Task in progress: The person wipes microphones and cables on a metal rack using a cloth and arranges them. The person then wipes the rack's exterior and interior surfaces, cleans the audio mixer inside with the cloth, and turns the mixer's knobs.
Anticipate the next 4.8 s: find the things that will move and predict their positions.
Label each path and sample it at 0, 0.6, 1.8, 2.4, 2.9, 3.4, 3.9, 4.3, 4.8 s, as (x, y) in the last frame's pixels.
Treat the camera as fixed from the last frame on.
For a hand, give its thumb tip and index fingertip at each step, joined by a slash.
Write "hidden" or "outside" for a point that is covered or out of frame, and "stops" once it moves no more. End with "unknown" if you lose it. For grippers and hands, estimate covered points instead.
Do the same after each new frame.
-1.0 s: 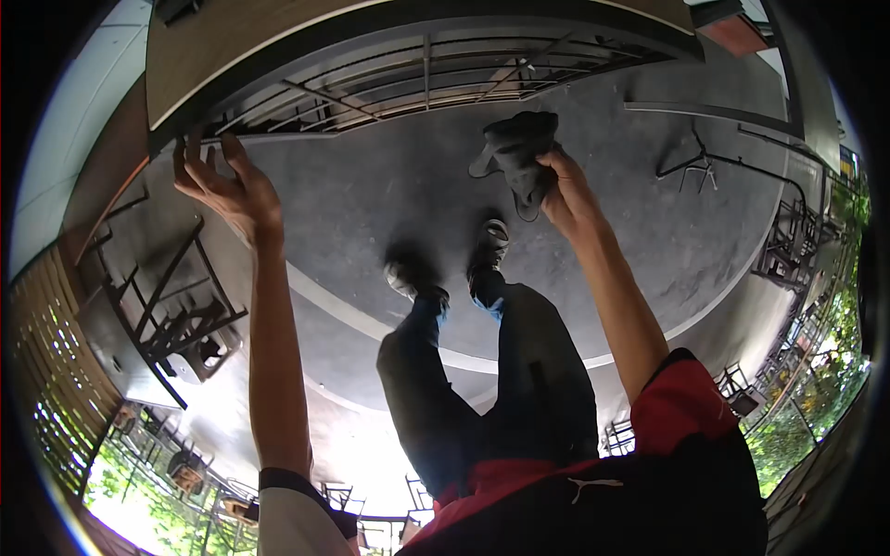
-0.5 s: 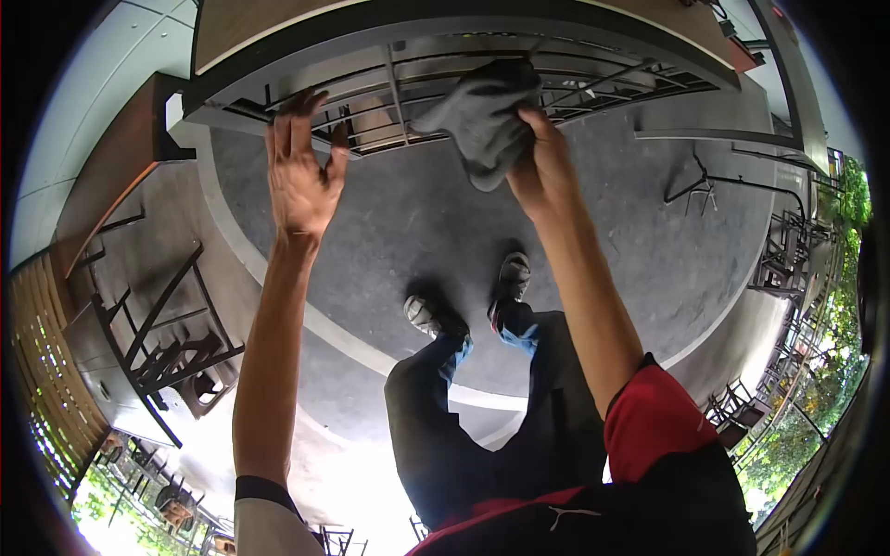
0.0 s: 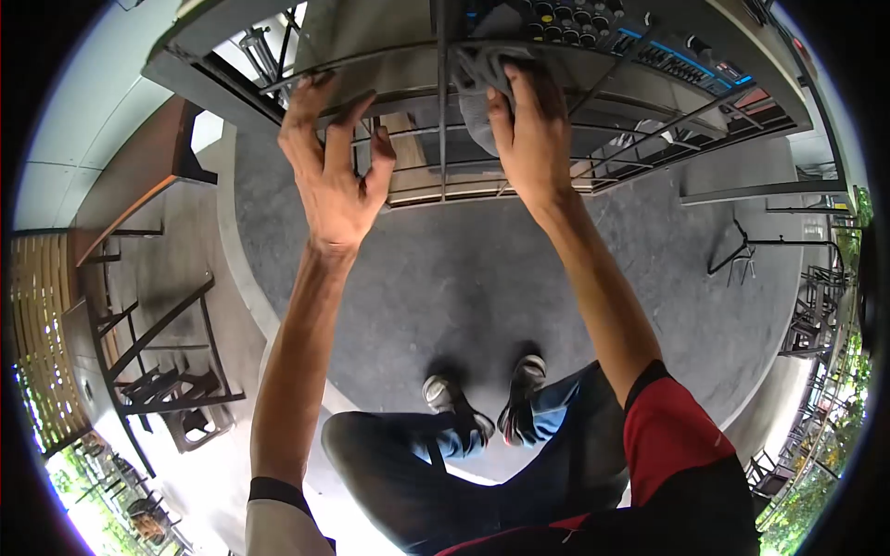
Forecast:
dark gray cloth: (487, 83) (503, 43) (647, 106) (665, 51) (661, 49) (696, 95) (696, 57) (705, 72) (772, 112)
left hand: (380, 130)/(373, 100) (422, 51)/(391, 23) (426, 40)/(395, 15) stops
right hand: (492, 92)/(505, 68) (483, 83)/(510, 64) (673, 101)/(675, 106) (683, 42)/(695, 40) (660, 40)/(676, 30) (726, 88)/(736, 97) (684, 48)/(715, 48) (698, 80)/(710, 62) (773, 123)/(781, 129)

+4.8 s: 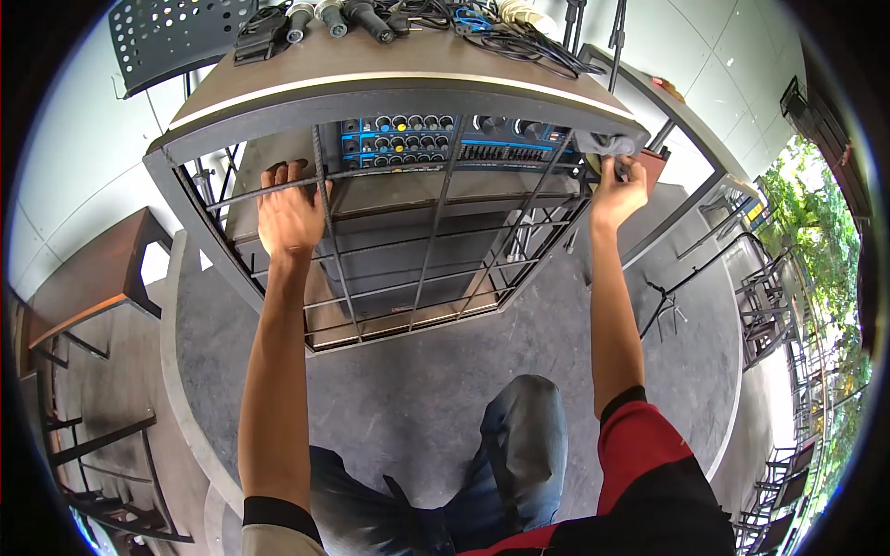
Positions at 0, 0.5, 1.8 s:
dark gray cloth: (606, 147) (589, 155) (463, 173)
right hand: (610, 156)/(620, 157) (594, 176)/(605, 166) (475, 189)/(487, 173)

